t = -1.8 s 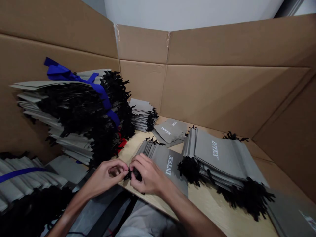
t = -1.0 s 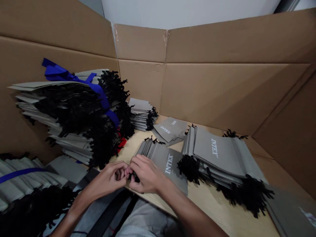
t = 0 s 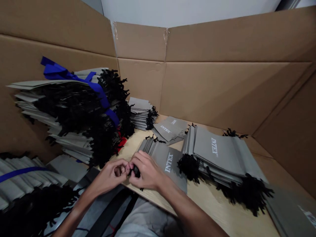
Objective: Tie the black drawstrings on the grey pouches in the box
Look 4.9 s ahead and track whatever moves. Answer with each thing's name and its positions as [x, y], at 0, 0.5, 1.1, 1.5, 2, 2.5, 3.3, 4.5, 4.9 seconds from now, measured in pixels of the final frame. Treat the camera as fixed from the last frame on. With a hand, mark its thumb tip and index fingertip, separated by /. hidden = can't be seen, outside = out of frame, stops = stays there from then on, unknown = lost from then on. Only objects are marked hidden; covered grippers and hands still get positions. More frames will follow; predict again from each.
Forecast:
small stack of grey INTEX pouches with black drawstrings: [160, 163] [160, 163] [159, 162] [156, 157] [158, 159] [160, 161] stops
left hand: [128, 173]/[129, 174] [128, 172]/[128, 173] [124, 173]/[124, 172] [123, 171]/[123, 173] [127, 168]/[126, 165] [126, 164]/[126, 162] [128, 163]/[128, 161] [121, 156]/[124, 157] [129, 162]/[130, 163]
right hand: [134, 173]/[131, 171] [133, 173]/[131, 171] [132, 173]/[125, 164] [131, 167]/[127, 167] [129, 164]/[128, 164] [129, 163]/[129, 163] [129, 161]/[130, 162] [131, 159]/[131, 160] [139, 152]/[139, 156]

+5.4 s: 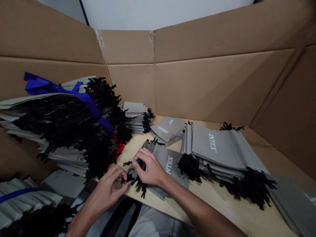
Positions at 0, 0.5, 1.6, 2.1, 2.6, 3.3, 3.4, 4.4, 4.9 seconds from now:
left hand: [129, 179]/[127, 180] [126, 178]/[128, 177] [127, 175]/[130, 173] [128, 175]/[128, 172] [128, 173]/[127, 173] [129, 174]/[127, 175] [129, 174]/[127, 175] [125, 184]/[128, 180] [126, 174]/[128, 178]
right hand: [134, 163]/[134, 167] [132, 166]/[132, 168] [129, 169]/[135, 173] [131, 175]/[129, 175] [130, 175]/[128, 174] [133, 175]/[130, 175] [133, 175]/[131, 175] [131, 180]/[128, 179] [129, 176]/[125, 175]

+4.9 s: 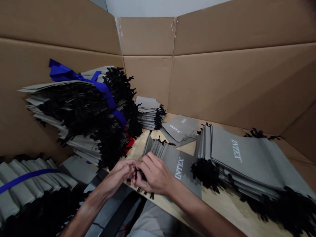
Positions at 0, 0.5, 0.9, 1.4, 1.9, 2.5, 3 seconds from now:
left hand: [137, 169]/[138, 173] [137, 174]/[138, 173] [134, 178]/[136, 180] [133, 180]/[132, 178] [139, 176]/[139, 172] [136, 170]/[138, 167] [136, 169]/[137, 166]
right hand: [140, 172]/[136, 170] [143, 175]/[141, 174] [141, 178]/[139, 177] [141, 178]/[138, 176] [141, 176]/[139, 175] [138, 171]/[137, 165] [138, 168]/[138, 166]

